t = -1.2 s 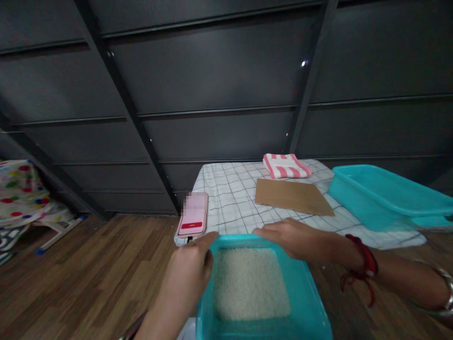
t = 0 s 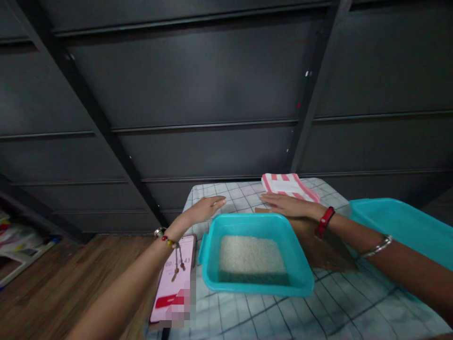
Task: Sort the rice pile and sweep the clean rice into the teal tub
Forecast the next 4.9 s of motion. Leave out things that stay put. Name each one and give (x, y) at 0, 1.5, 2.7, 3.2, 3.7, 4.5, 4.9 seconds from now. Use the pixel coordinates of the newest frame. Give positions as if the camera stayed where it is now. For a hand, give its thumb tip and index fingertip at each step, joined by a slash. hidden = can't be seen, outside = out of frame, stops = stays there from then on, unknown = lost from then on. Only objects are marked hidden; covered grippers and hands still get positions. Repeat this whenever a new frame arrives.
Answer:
teal tub of white rice: (253, 254) (256, 261) (247, 227) (273, 193) (338, 163) (336, 185) (338, 183)
left hand: (224, 203)/(227, 200) (219, 243)/(212, 212) (216, 223)/(221, 206) (237, 177)/(245, 169) (312, 146)/(322, 140) (332, 165)/(333, 161) (304, 168)/(306, 161)
right hand: (265, 209)/(257, 199) (277, 227)/(261, 208) (260, 203)/(251, 205) unknown

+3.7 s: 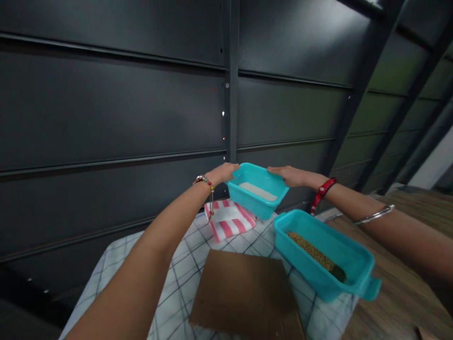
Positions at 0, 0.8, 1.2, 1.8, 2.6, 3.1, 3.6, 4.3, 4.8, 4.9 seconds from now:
brown cardboard sheet: (246, 295) (246, 295) (246, 295) (247, 305) (270, 300) (278, 294) (275, 288) stops
teal tub of white rice: (257, 190) (264, 206) stops
left hand: (234, 178)/(241, 172) (256, 189)/(257, 185) (236, 196)/(237, 188) (213, 289)/(214, 264) (236, 248)/(242, 240) (231, 294)/(232, 258) outside/(211, 295) outside/(78, 316) (139, 311)/(148, 268) (141, 310)/(150, 270)
right hand: (277, 183)/(262, 175) (281, 201)/(269, 196) (272, 198)/(263, 196) (250, 281)/(242, 264) (267, 272)/(257, 252) (266, 296)/(258, 285) unknown

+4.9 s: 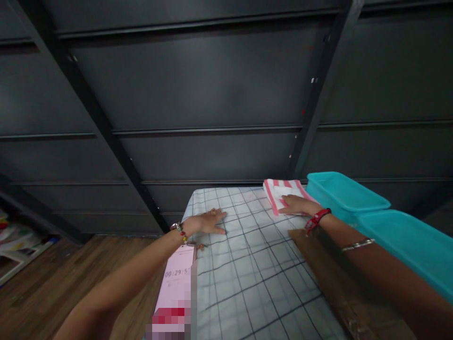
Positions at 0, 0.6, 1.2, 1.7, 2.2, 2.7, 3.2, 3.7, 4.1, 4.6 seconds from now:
folded white tissue: (285, 194) (256, 188) (247, 206) (231, 200) (212, 204) (218, 209) (251, 210) (244, 224) (234, 226) (274, 233)
left hand: (225, 235)/(226, 214) (218, 211)/(215, 200) (209, 207)/(208, 199) (207, 205)/(206, 197) (203, 208)/(198, 198) (202, 212)/(198, 198) (208, 211)/(208, 200) (218, 230)/(219, 208) (216, 227)/(218, 206) (207, 237)/(214, 212)
right hand: (277, 207)/(278, 199) (256, 193)/(255, 188) (251, 203)/(237, 209) (237, 202)/(223, 204) (219, 204)/(204, 206) (223, 208)/(208, 214) (255, 209)/(241, 218) (251, 226)/(237, 236) (245, 222)/(227, 227) (276, 229)/(262, 239)

